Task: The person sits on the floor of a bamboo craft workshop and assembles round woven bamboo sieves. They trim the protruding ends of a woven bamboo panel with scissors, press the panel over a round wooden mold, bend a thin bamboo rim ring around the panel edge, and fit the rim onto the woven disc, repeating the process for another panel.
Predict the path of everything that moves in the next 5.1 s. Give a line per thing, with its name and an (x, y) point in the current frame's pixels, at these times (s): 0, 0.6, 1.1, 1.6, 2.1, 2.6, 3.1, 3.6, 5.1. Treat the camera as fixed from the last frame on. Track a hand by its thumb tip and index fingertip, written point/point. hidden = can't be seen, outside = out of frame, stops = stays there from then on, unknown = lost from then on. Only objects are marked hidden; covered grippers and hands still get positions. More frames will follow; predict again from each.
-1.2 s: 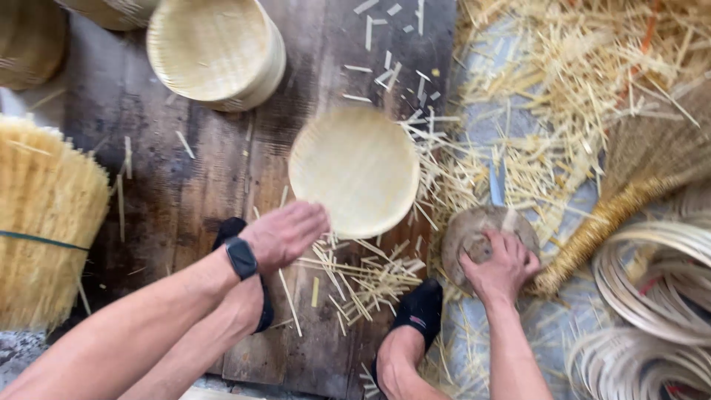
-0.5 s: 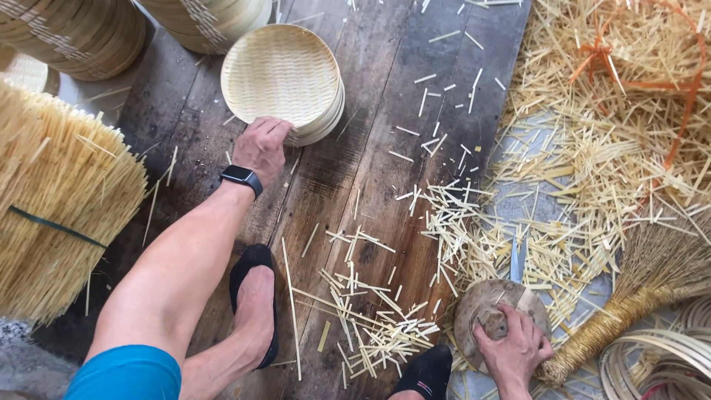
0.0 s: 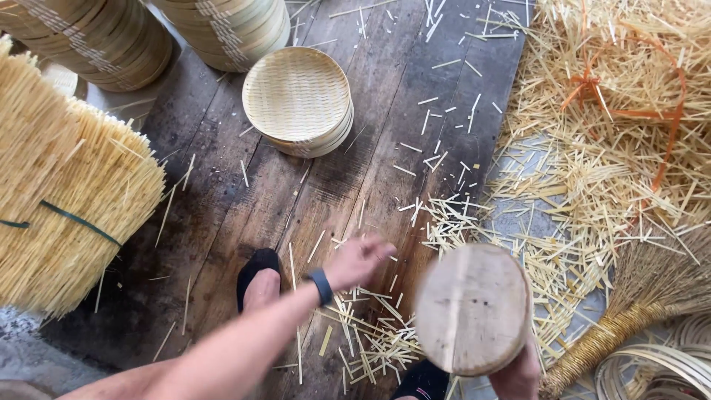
round wooden mold: (472, 309) (383, 270) (385, 274) hidden hidden hidden hidden hidden hidden
rectangular woven bamboo panel: hidden hidden hidden (393, 293) (405, 285) (402, 284) (409, 282) stops
thin bamboo rim ring: hidden hidden hidden hidden hidden hidden outside outside (518, 340)
left hand: (391, 248)/(384, 237) (261, 276)/(266, 296) (252, 272)/(261, 286) (366, 357)/(394, 325) (351, 268)/(345, 257) (347, 268)/(330, 248) (337, 256)/(304, 219) (306, 245)/(276, 219) (429, 275)/(469, 297)
right hand: (512, 327)/(509, 294) (424, 316)/(420, 314) (429, 320)/(423, 319) (441, 314)/(443, 305) (450, 313)/(456, 305) outside outside outside (634, 353)/(630, 342)

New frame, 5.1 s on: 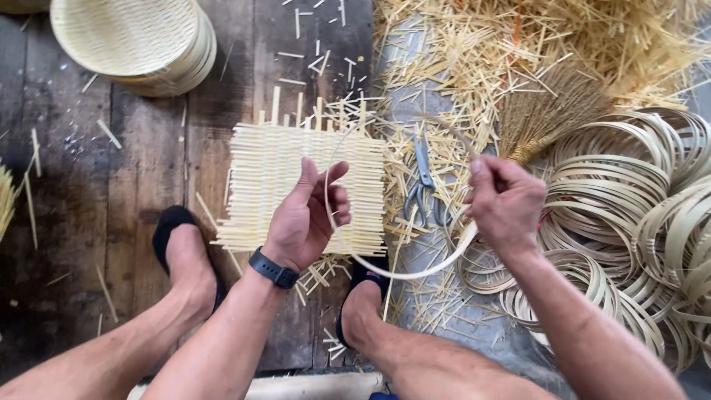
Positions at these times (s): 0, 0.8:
thin bamboo rim ring: (402, 200) (366, 288)
left hand: (303, 163)/(345, 171) (300, 150)/(312, 226)
right hand: (470, 165)/(468, 160) (322, 229)/(315, 211)

